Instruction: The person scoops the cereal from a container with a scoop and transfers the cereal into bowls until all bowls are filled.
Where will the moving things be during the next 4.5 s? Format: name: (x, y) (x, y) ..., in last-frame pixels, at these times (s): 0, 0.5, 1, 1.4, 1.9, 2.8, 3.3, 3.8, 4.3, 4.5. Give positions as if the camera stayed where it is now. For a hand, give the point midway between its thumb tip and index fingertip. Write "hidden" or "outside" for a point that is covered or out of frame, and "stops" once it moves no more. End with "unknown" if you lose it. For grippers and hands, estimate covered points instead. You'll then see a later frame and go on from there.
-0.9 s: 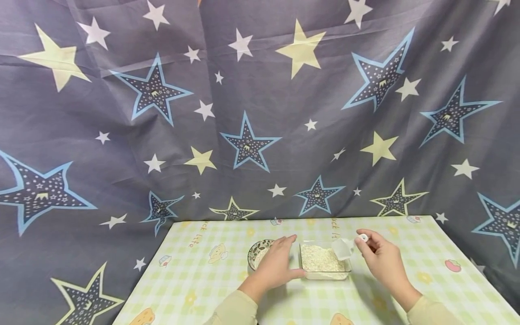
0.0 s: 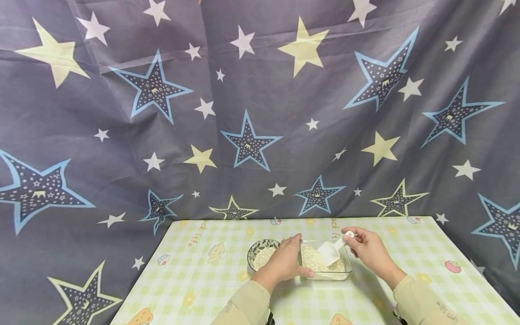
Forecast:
white plastic scoop: (333, 249) (332, 256) (332, 256) (336, 251) (336, 239) (295, 235) (280, 239) (280, 238) (284, 236) (285, 235)
left hand: (300, 251) (300, 252) (300, 252) (299, 251) (264, 247) (255, 254) stops
right hand: (334, 233) (339, 245) (342, 247) (347, 247) (350, 239) (309, 227) (292, 226) (290, 224) stops

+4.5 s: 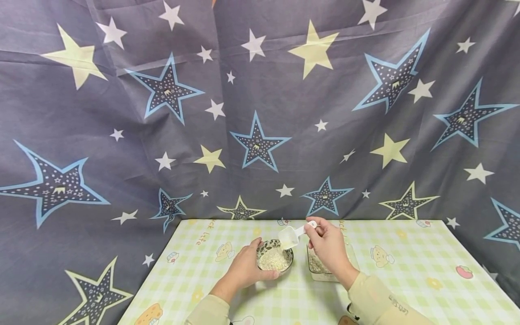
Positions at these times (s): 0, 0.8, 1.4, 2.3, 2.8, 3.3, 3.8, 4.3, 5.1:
white plastic scoop: (292, 236) (283, 241) (283, 243) (284, 245) (284, 246) (296, 239) (332, 237) (353, 242) (349, 249)
left hand: (263, 253) (263, 253) (263, 253) (263, 253) (263, 253) (263, 253) (279, 249) (304, 252) (309, 252)
right hand: (298, 223) (283, 242) (282, 244) (284, 245) (285, 245) (298, 239) (334, 231) (352, 234) (342, 237)

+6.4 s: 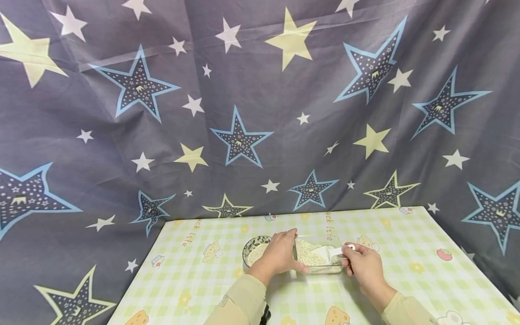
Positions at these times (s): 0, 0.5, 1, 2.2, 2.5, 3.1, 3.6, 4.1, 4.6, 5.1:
white plastic scoop: (328, 253) (330, 249) (333, 239) (304, 218) (293, 221) (279, 230) stops
left hand: (294, 247) (294, 246) (282, 242) (248, 249) stops
right hand: (336, 245) (341, 244) (346, 237) (318, 215) (308, 216) (291, 219) (287, 218) (285, 216) stops

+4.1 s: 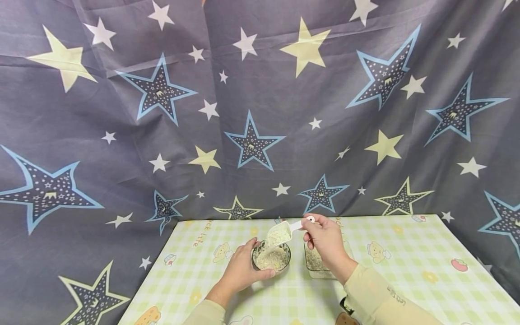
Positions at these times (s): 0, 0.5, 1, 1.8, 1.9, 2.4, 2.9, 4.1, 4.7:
white plastic scoop: (284, 231) (286, 231) (287, 231) (281, 243) (280, 244) (279, 246) (283, 242) (330, 237) (317, 249)
left hand: (259, 252) (259, 251) (259, 252) (259, 252) (259, 251) (260, 252) (260, 252) (303, 251) (307, 249)
right hand: (296, 219) (294, 217) (294, 217) (279, 244) (278, 247) (277, 250) (283, 242) (327, 227) (317, 245)

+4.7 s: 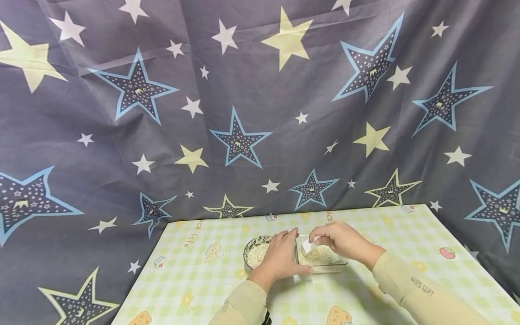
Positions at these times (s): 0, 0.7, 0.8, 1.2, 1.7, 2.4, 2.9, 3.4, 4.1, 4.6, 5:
white plastic scoop: (307, 246) (333, 244) (331, 247) (321, 251) (324, 250) (331, 245) (335, 239) (322, 229) (284, 226) (275, 230) (272, 234)
left hand: (298, 246) (296, 245) (296, 245) (295, 246) (295, 246) (287, 243) (247, 247) stops
right hand: (306, 241) (337, 228) (338, 231) (331, 239) (335, 239) (343, 236) (349, 233) (336, 223) (298, 217) (286, 219) (281, 220)

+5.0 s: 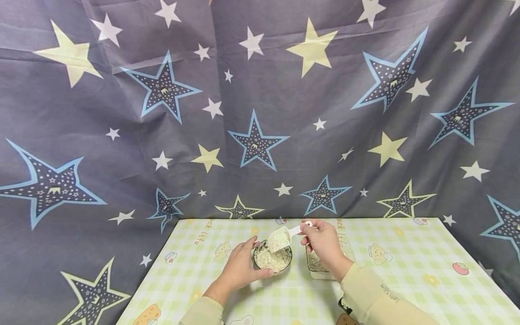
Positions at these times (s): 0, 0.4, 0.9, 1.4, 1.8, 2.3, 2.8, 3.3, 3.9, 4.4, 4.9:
white plastic scoop: (284, 237) (286, 235) (288, 233) (289, 232) (286, 232) (282, 245) (281, 246) (282, 246) (286, 238) (321, 231) (351, 236)
right hand: (294, 223) (295, 222) (296, 219) (294, 218) (286, 227) (278, 248) (278, 251) (279, 251) (288, 238) (326, 225) (355, 227)

